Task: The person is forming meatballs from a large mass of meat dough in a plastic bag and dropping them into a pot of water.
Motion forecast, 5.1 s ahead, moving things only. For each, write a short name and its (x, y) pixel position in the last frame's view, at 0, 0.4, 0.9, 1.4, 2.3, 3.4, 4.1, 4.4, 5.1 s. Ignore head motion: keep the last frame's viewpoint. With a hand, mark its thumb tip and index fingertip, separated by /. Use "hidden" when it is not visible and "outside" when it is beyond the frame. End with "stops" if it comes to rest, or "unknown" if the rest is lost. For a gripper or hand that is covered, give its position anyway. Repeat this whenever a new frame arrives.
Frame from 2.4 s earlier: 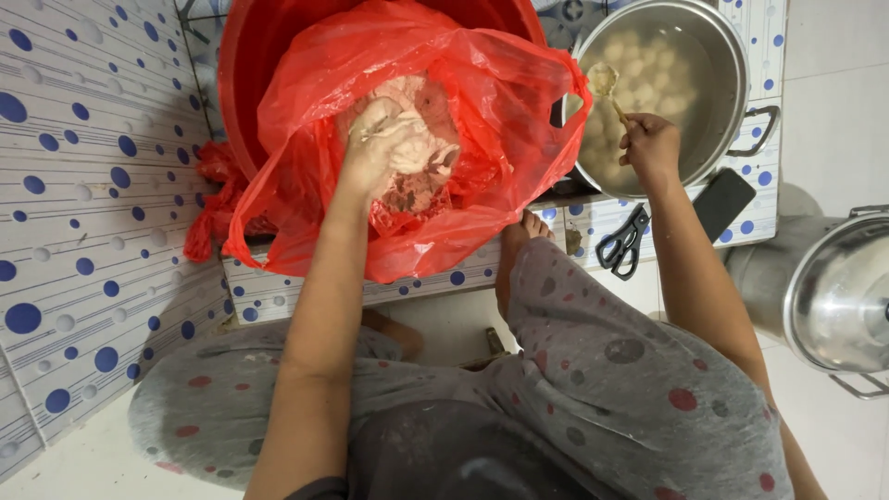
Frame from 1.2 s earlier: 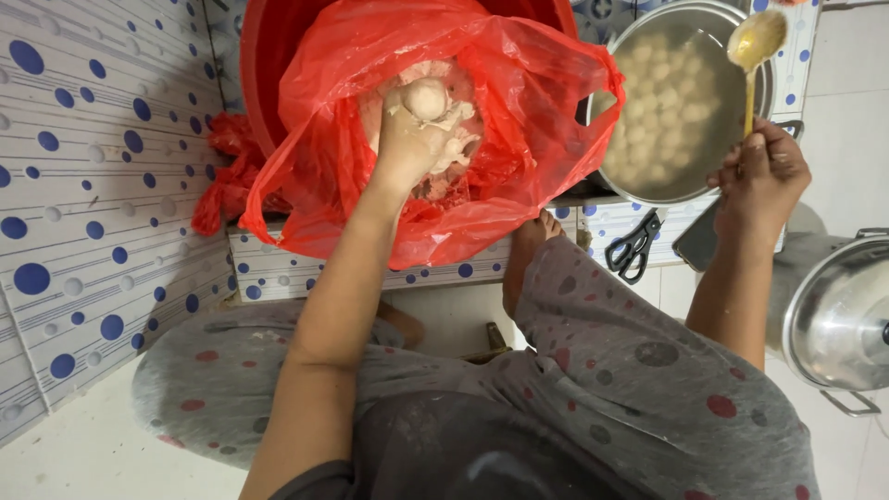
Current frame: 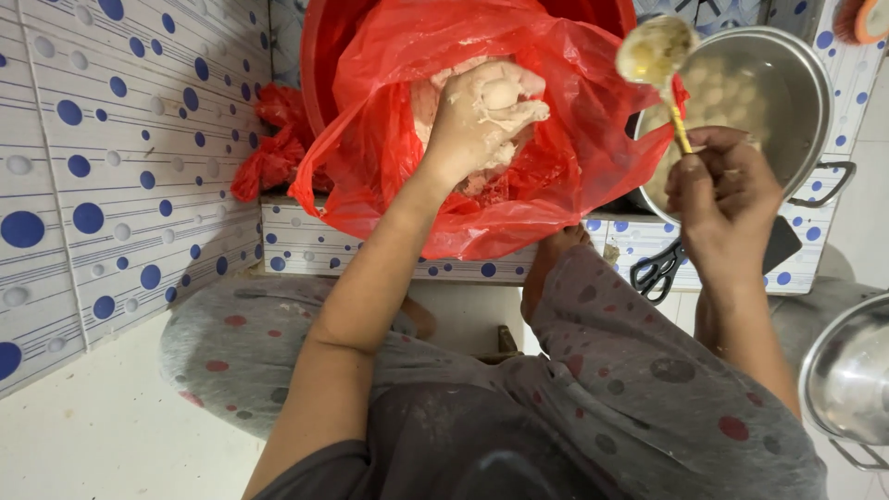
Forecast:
gold metal spoon: (668, 90) (619, 85) (551, 91) (535, 134) (751, 72) (568, 163) outside outside outside
pale round meatball: (499, 93) (496, 96) (493, 99) (506, 122) hidden hidden hidden hidden hidden
left hand: (548, 110)/(539, 91) (524, 81)/(517, 104) (538, 120)/(523, 98) (501, 131)/(499, 125) (504, 110)/(485, 120) (559, 90)/(545, 89) (492, 203)/(462, 89) (523, 179)/(511, 160) (494, 209)/(456, 224)
right hand: (692, 157)/(691, 144) (663, 151)/(655, 138) (620, 158)/(599, 127) (579, 171)/(571, 165) (753, 118)/(746, 102) (611, 198)/(597, 183) outside outside outside

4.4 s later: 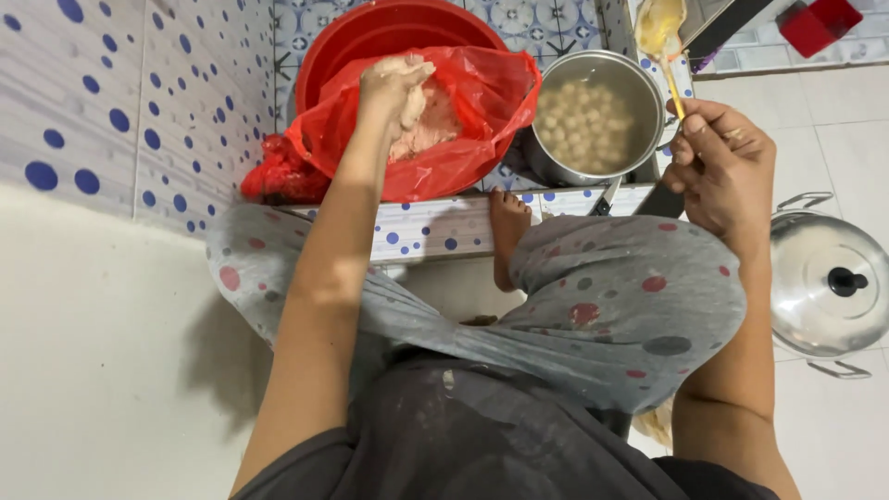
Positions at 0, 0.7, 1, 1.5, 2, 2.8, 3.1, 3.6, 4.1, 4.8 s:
gold metal spoon: (665, 61) (746, 64) (675, 32) outside outside (474, 30) (459, 30) (449, 43) (437, 65) (595, 114)
pale round meatball: hidden hidden hidden hidden hidden hidden (417, 81) (415, 69) (421, 88) (582, 103)
left hand: (431, 67)/(424, 63) (417, 86)/(394, 93) (408, 65)/(375, 70) (427, 49)/(417, 41) (395, 25)/(407, 59) (427, 67)/(422, 75) (444, 82)/(433, 86) (444, 76)/(433, 63) (446, 94)/(437, 88) (423, 111)/(415, 112)
right hand: (689, 113)/(675, 107) (750, 100)/(743, 94) (689, 93)/(680, 81) (648, 38)/(634, 31) (528, 12)/(522, 5) (504, 60)/(497, 52) (497, 61)/(482, 49) (485, 74)/(473, 58) (467, 91)/(455, 83) (608, 135)/(604, 130)

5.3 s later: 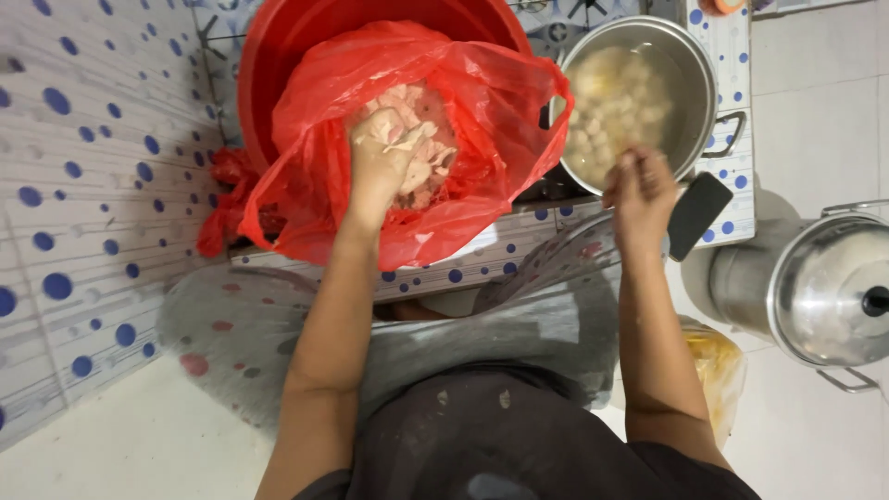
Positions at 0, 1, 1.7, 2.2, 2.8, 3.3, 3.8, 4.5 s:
gold metal spoon: (621, 122) (634, 152) (616, 142) (455, 210) (444, 178) (517, 137) (479, 175) (455, 143)
pale round meatball: hidden hidden (380, 124) hidden hidden hidden (389, 130) (396, 139)
left hand: (421, 125)/(401, 140) (407, 144)/(382, 127) (423, 124)/(404, 129) (417, 128)/(396, 110) (407, 117)/(391, 117) (408, 131)/(393, 137) (420, 139)/(402, 135) (426, 146)/(411, 132)
right hand: (627, 158)/(622, 148) (633, 194)/(632, 181) (616, 184)/(616, 174) (498, 249)/(480, 239) (483, 212)/(469, 194) (538, 160)/(541, 165) (512, 212)/(500, 198) (501, 196)/(485, 176)

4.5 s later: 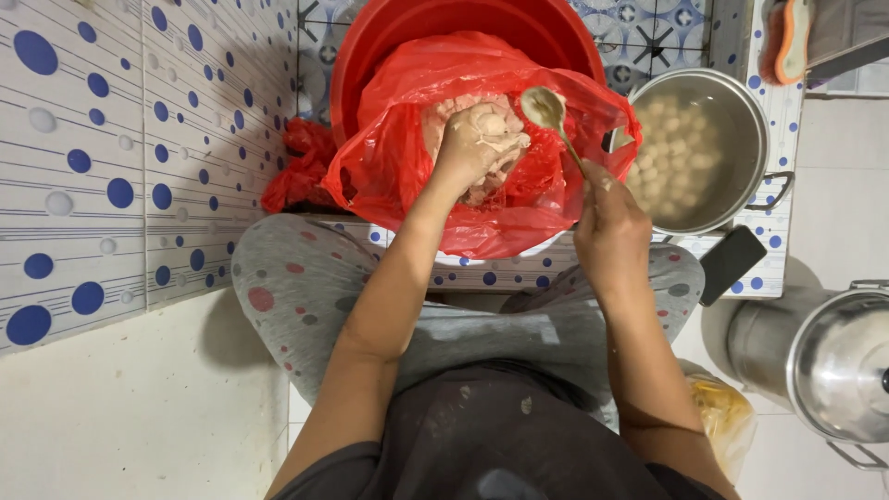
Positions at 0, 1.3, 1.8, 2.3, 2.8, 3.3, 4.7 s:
gold metal spoon: (560, 131) (725, 192) (738, 155) (519, 197) (560, 185) (575, 196) (566, 213)
pale round meatball: (492, 124) (714, 178) hidden hidden hidden hidden hidden
pale round meatball: hidden hidden hidden hidden hidden (464, 113) (498, 116)
left hand: (518, 136)/(508, 120) (483, 152)/(485, 146) (496, 131)/(488, 134) (530, 136)/(526, 124) (502, 120)/(496, 129) (495, 119)/(477, 107) (539, 130)/(509, 124)
right hand: (590, 187)/(581, 165) (735, 214)/(731, 208) (744, 199)/(736, 187) (559, 219)/(547, 214) (591, 218)/(583, 207) (602, 239)/(595, 225) (591, 257)/(581, 245)

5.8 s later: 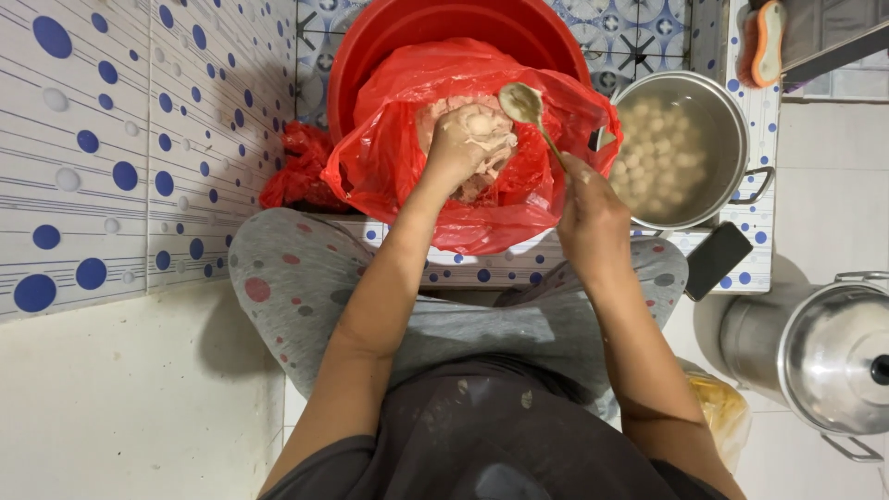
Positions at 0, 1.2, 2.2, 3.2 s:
gold metal spoon: (538, 126) (697, 135) (500, 183) (497, 186)
pale round meatball: (479, 124) (689, 115) hidden hidden
left hand: (507, 138)/(495, 118) (468, 151)/(468, 143) (493, 113)/(473, 117) (464, 112)/(462, 113)
right hand: (572, 176)/(560, 157) (704, 167)/(700, 158) (525, 220)/(516, 207) (540, 231)/(515, 202)

